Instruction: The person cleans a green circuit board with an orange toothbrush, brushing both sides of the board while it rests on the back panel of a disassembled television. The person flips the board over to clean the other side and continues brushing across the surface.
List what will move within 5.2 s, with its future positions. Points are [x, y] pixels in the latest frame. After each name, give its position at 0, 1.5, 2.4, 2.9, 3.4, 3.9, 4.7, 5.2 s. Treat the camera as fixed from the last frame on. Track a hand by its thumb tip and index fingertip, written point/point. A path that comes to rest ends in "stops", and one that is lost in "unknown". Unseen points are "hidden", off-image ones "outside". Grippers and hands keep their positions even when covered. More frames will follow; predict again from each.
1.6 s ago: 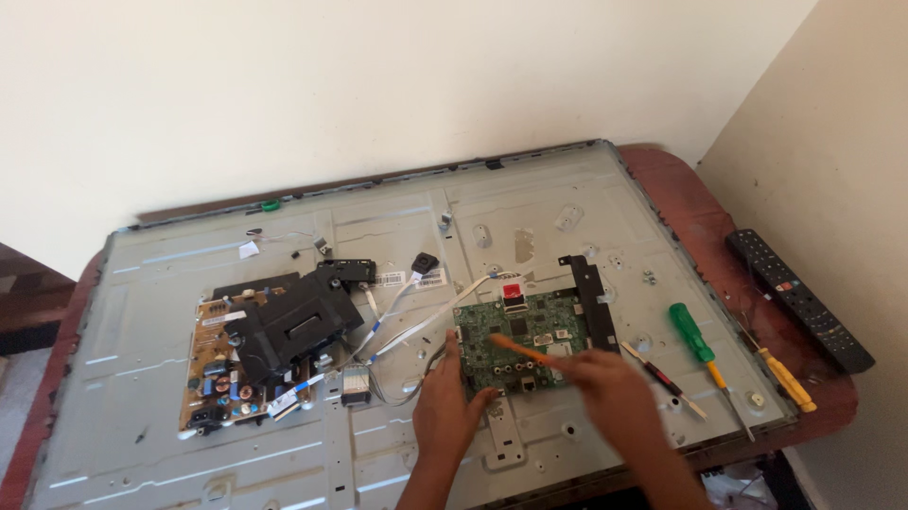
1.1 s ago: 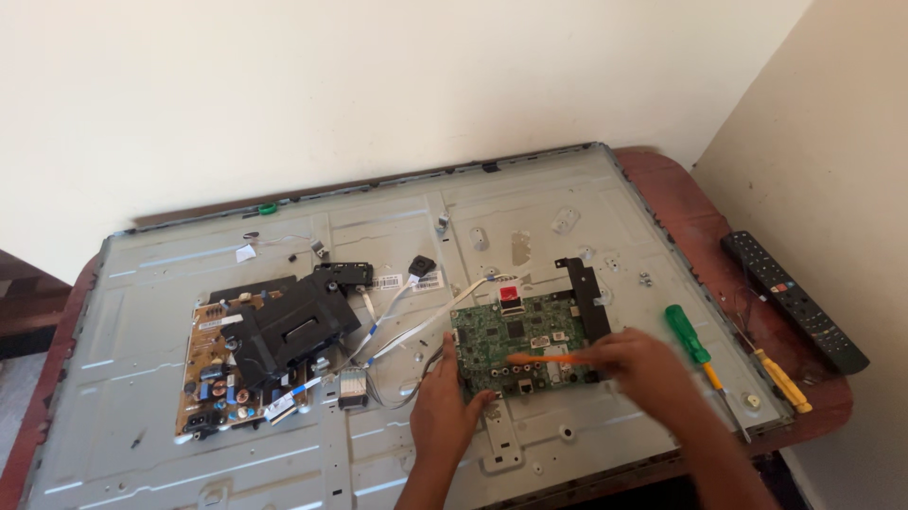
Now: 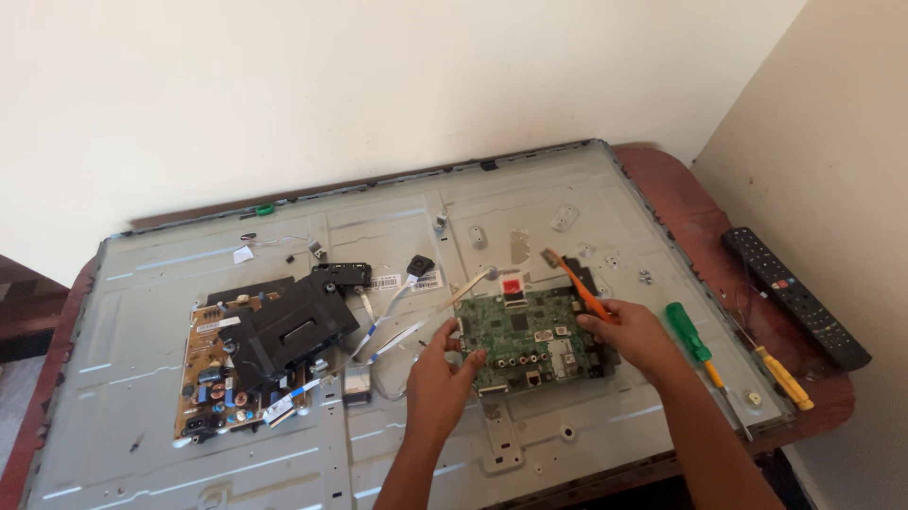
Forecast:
orange toothbrush: [582, 290] [631, 335] [548, 362] [554, 365] [521, 395] [596, 383] [508, 355] [504, 359]
white ribbon cable: [457, 297] [456, 355] [496, 421] stops
left hand: [484, 354]/[451, 319] [474, 399]/[451, 356] [494, 368]/[465, 323] [494, 384]/[448, 332] [493, 390]/[453, 331] [495, 383]/[449, 330] stops
right hand: [579, 317]/[583, 316] [630, 368]/[636, 357] [553, 393]/[567, 356] [566, 402]/[573, 363] [553, 443]/[531, 399] [610, 429]/[601, 384] [540, 398]/[512, 358] [543, 400]/[516, 360]

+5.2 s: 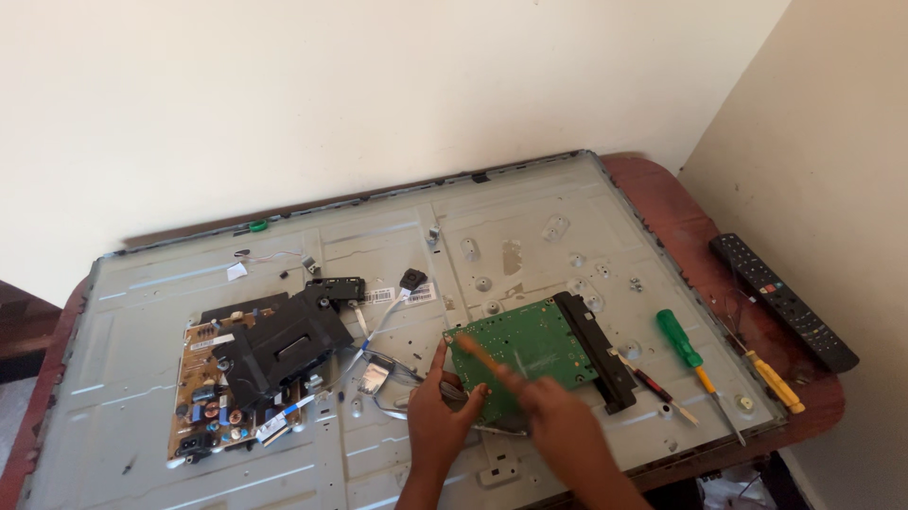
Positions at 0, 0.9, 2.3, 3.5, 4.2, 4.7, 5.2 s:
orange toothbrush: [499, 370] [546, 381] [652, 351] stops
red and black pen-like tool with white tips: [654, 387] [654, 387] [653, 386] [551, 371] [551, 380] [545, 382] [536, 374]
left hand: [485, 389]/[442, 341] [485, 388]/[445, 339] [483, 391]/[439, 338] [484, 402]/[439, 362] [503, 392]/[488, 363] [500, 391]/[499, 373] [509, 391]/[499, 375]
right hand: [538, 410]/[511, 369] [587, 426]/[558, 387] [649, 396]/[647, 373] [568, 406]/[552, 372] [574, 395]/[553, 379] [571, 399]/[543, 381] [564, 402]/[540, 377]

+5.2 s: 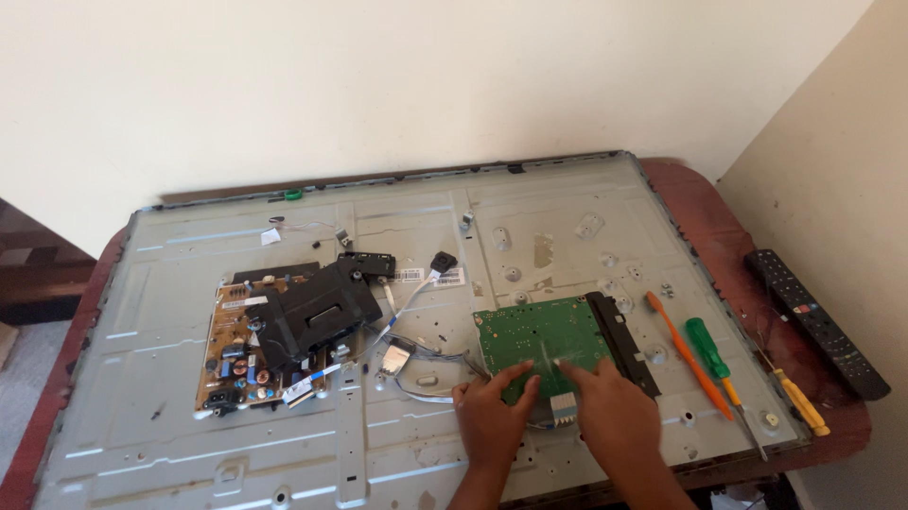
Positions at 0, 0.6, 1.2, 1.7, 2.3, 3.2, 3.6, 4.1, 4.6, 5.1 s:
red and black pen-like tool with white tips: [565, 367] [574, 374] [569, 366] [571, 378] [551, 357] [551, 378] [551, 378] [555, 387] [555, 378] [568, 361]
left hand: [537, 381]/[527, 365] [535, 381]/[527, 364] [536, 382]/[528, 364] [536, 383]/[528, 366] [537, 385]/[529, 367] [534, 383]/[526, 365] [534, 386]/[527, 366] [536, 388]/[528, 368] [533, 384]/[525, 365] [533, 386]/[486, 333]
right hand: [590, 398]/[567, 371] [595, 391]/[570, 368] [592, 396]/[571, 368] [592, 407]/[571, 373] [579, 390]/[556, 363] [573, 406]/[549, 368] [574, 405]/[550, 371] [576, 411]/[553, 376] [572, 404]/[554, 383] [583, 389]/[568, 354]

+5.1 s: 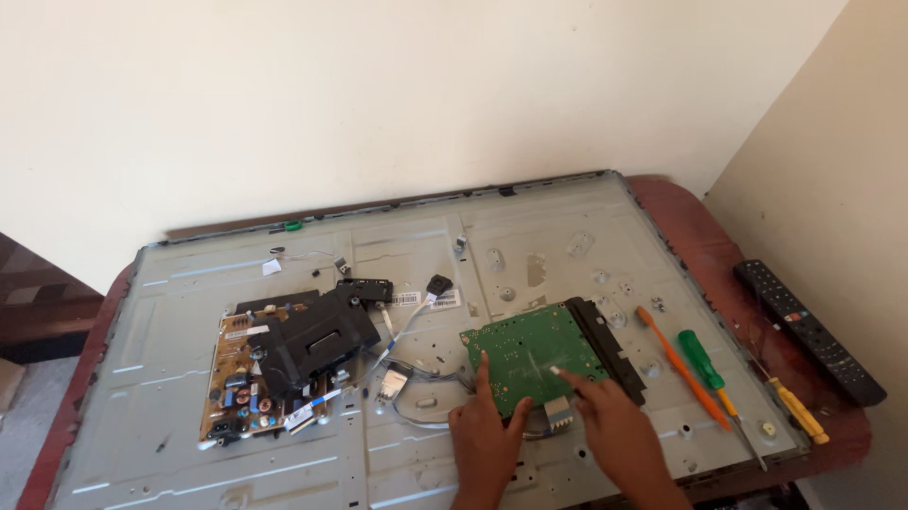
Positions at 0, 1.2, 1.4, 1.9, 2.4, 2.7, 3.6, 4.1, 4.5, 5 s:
red and black pen-like tool with white tips: [562, 374] [561, 365] [556, 351] [578, 350] [556, 369] [554, 365] [551, 376] [549, 354] [550, 358] [553, 344]
left hand: [528, 400]/[481, 350] [535, 413]/[494, 350] [534, 405]/[498, 351] [512, 422]/[503, 380] [536, 410]/[547, 377] [532, 409]/[547, 387] stops
right hand: [577, 401]/[562, 368] [578, 389]/[562, 365] [572, 367]/[555, 347] [604, 378]/[577, 351] [582, 391]/[557, 366] [574, 387]/[554, 367] [567, 401]/[553, 378] [559, 390]/[552, 355] [563, 392]/[554, 358] [569, 374]/[556, 345]

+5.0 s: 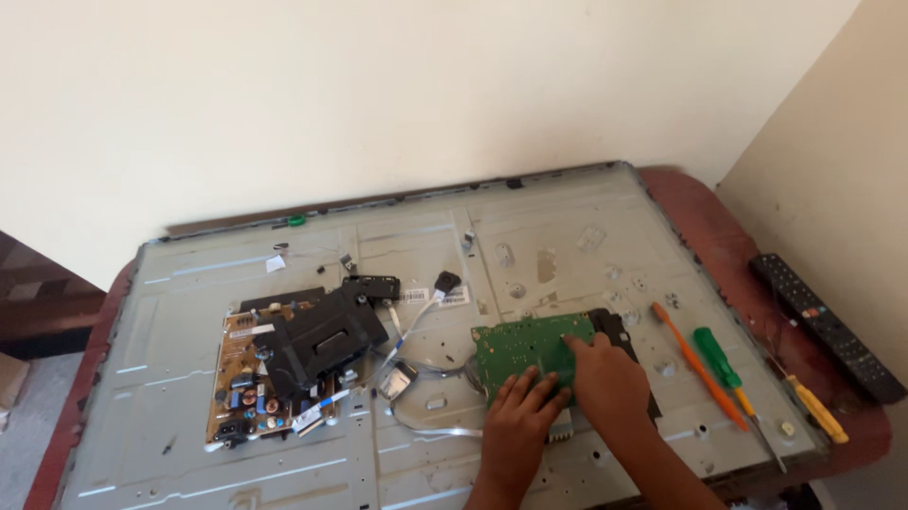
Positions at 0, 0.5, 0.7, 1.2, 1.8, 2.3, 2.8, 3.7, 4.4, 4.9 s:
red and black pen-like tool with white tips: [569, 340] [570, 345] [576, 354] [569, 339] [576, 359] [574, 350] [578, 346] [593, 379] [585, 351] [593, 370]
right hand: [586, 371]/[571, 341] [595, 376]/[574, 345] [598, 379]/[578, 350] [597, 365]/[576, 341] [597, 379]/[576, 349] [595, 383]/[574, 351] [598, 376]/[582, 345] [617, 403]/[593, 373] [613, 379]/[589, 351] [619, 392]/[593, 369]

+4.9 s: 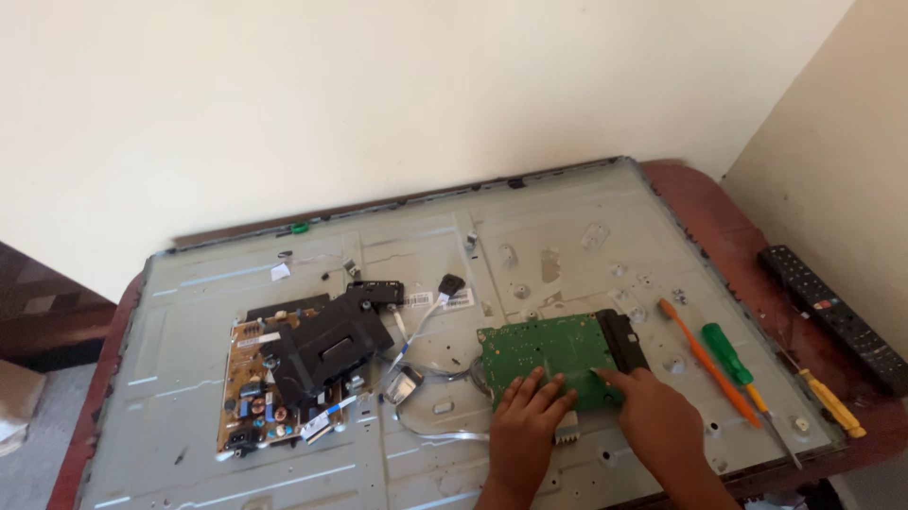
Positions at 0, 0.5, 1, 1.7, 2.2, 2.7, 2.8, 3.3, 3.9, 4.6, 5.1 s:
red and black pen-like tool with white tips: [599, 373] [602, 376] [598, 357] [601, 375] [597, 350] [594, 356] [596, 375] [575, 379] [586, 369] [670, 356] [676, 370]
left hand: [553, 413]/[569, 394] [554, 414]/[570, 394] [554, 412]/[569, 394] [554, 412]/[569, 392] [555, 415]/[569, 396] [554, 415]/[572, 393] [554, 411]/[571, 391] [552, 409]/[570, 385] [557, 415]/[572, 383] [540, 416]/[512, 365] [541, 426]/[485, 356]
right hand: [626, 394]/[599, 371] [631, 408]/[605, 379] [619, 382]/[603, 358] [617, 397]/[600, 371] [616, 379]/[603, 355] [609, 380]/[597, 357] [612, 396]/[595, 370] [604, 405]/[583, 377] [612, 404]/[585, 368] [670, 368]/[666, 347] [668, 374]/[671, 353]

